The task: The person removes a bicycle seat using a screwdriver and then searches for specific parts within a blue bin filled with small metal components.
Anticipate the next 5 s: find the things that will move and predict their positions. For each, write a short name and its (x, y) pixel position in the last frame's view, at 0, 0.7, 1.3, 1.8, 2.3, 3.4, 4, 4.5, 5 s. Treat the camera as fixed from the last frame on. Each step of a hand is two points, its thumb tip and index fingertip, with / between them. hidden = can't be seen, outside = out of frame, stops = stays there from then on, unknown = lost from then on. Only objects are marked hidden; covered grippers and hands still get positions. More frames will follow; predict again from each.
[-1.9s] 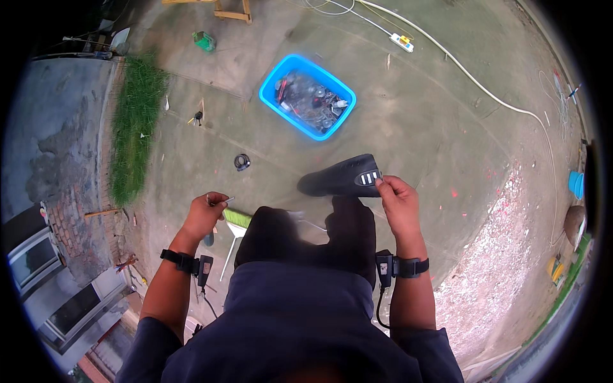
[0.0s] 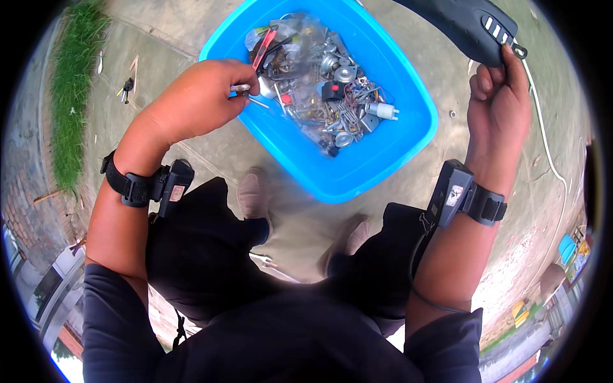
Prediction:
black plastic bicycle mudguard: (462, 21) (465, 21) (422, 12) (425, 9) (327, 4) outside (402, 9) (433, 17) (471, 29)
long silver bolt: (257, 101) (257, 96) (257, 100) (251, 83) (272, 64) (371, 20) hidden hidden hidden
short silver metal fastener: (239, 88) (240, 84) (241, 85) (231, 72) (238, 60) (151, 63) (240, 125) (239, 130) (240, 133)
left hand: (240, 99)/(250, 89) (239, 95)/(249, 92) (242, 102)/(243, 95) (233, 87)/(236, 79) (258, 78)/(257, 69) (171, 71)/(167, 71) (234, 133)/(234, 130) (227, 143)/(229, 137) (209, 113)/(209, 104)
right hand: (507, 51)/(500, 59) (499, 42)/(495, 50) (494, 44)/(490, 53) (494, 42)/(488, 49) (389, 18)/outside outside (511, 68)/(494, 45) (528, 83)/(514, 64) (536, 87)/(526, 76)

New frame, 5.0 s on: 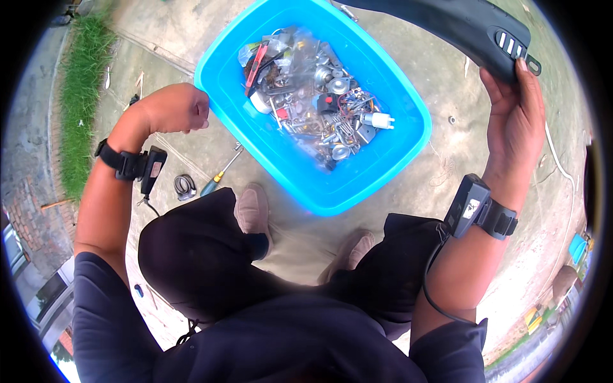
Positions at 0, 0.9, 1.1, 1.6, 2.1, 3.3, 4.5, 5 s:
black plastic bicycle mudguard: (450, 21) (450, 35) (452, 37) (446, 36) (458, 45) (451, 41) stops
left hand: (207, 126)/(208, 118) (348, 108)/(359, 96) (339, 125)/(348, 122) (311, 107)/(316, 97) (345, 123)/(370, 116) (324, 116)/(339, 110) (306, 133)/(311, 133) (303, 135)/(307, 140)
right hand: (525, 68)/(512, 58) (525, 74)/(511, 65) (525, 75)/(512, 66) (523, 75)/(509, 64) (529, 85)/(517, 75) (527, 83)/(514, 71) stops

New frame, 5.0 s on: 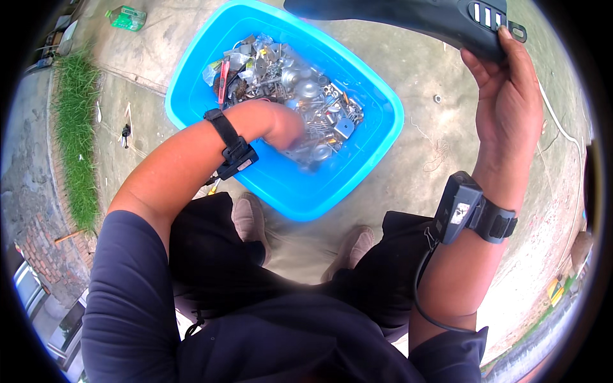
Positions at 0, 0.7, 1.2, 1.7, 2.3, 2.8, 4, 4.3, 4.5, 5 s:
black plastic bicycle mudguard: (409, 11) (419, 20) (422, 21) (421, 19) (421, 18) (413, 14) stops
left hand: (280, 141)/(287, 145) (306, 138)/(315, 140) (305, 136)/(313, 138) (293, 123)/(306, 122) (276, 129)/(287, 132) (266, 129)/(278, 132) (268, 112)/(279, 114) (283, 103)/(296, 100) (301, 91)/(321, 84) (291, 102)/(309, 97)

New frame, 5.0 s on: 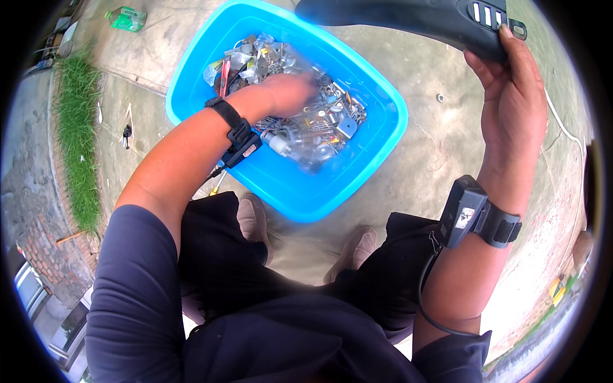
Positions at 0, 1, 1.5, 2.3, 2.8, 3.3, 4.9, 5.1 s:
black plastic bicycle mudguard: (414, 13) (417, 15) (419, 16) (457, 41) (458, 44) (461, 39) outside (461, 13)
small round-headed silver screw: hidden hidden hidden hidden hidden hidden (305, 86) (298, 74)
left hand: (292, 102)/(310, 96) (287, 114)/(289, 112) (299, 102)/(307, 95) (308, 96)/(320, 84) (308, 95)/(319, 86) (309, 88)/(313, 82) (296, 78)/(299, 87) (286, 72)/(286, 68)

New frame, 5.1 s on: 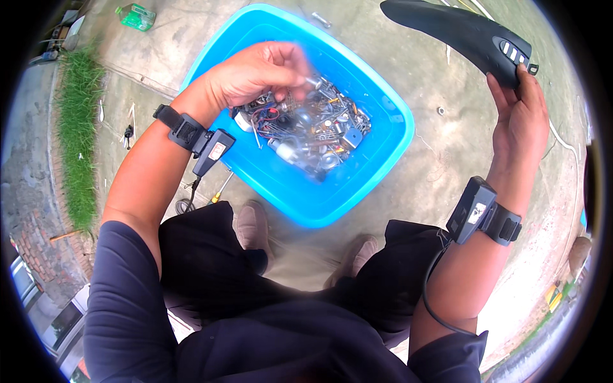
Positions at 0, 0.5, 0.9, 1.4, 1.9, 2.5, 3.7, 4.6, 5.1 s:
black plastic bicycle mudguard: (466, 32) (460, 33) (462, 33) (456, 27) (453, 22) (451, 20) (472, 40) (502, 84) (488, 67)
small round-headed silver screw: (314, 82) (318, 70) (318, 71) (311, 69) (309, 76) hidden hidden hidden hidden
left hand: (303, 79)/(303, 76) (313, 65)/(319, 66) (319, 59)/(317, 74) (298, 52)/(313, 73) (308, 75)/(316, 71) (290, 74)/(296, 67) (306, 103)/(306, 100) (305, 115)/(308, 113) (312, 115)/(319, 105)
right hand: (522, 66)/(511, 63) (520, 66)/(512, 65) (520, 68)/(513, 67) (521, 65)/(513, 64) (522, 61)/(511, 56) (517, 55)/(506, 50) (532, 79)/(523, 73) (551, 136)/(547, 128) (543, 118)/(539, 111)

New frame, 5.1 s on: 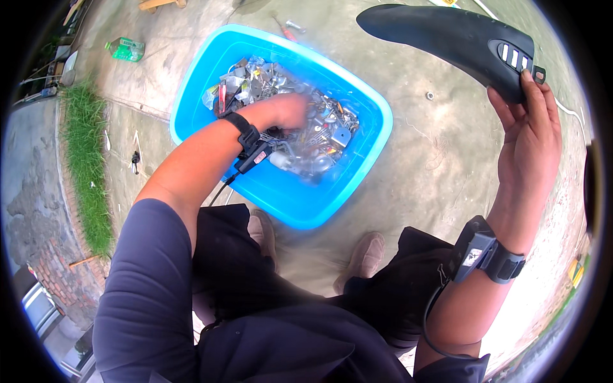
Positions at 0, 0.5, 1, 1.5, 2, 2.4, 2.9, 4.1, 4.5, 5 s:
black plastic bicycle mudguard: (456, 36) (453, 36) (445, 34) (445, 34) (438, 27) (424, 20) (416, 7) (419, 10) stops
left hand: (300, 121)/(306, 110) (299, 129)/(303, 119) (305, 145)/(318, 142) (287, 128)/(299, 120) (298, 158)/(301, 162) (283, 122)/(282, 124) (177, 158)/(182, 156) (244, 96)/(255, 82) (250, 95)/(247, 77) (250, 95)/(250, 84)
right hand: (527, 77)/(522, 71) (524, 76)/(519, 69) (518, 66)/(512, 60) (516, 65)/(509, 58) (509, 56)/(505, 50) (499, 44)/(494, 39) (488, 25)/(482, 23) (494, 34)/(488, 30) stops

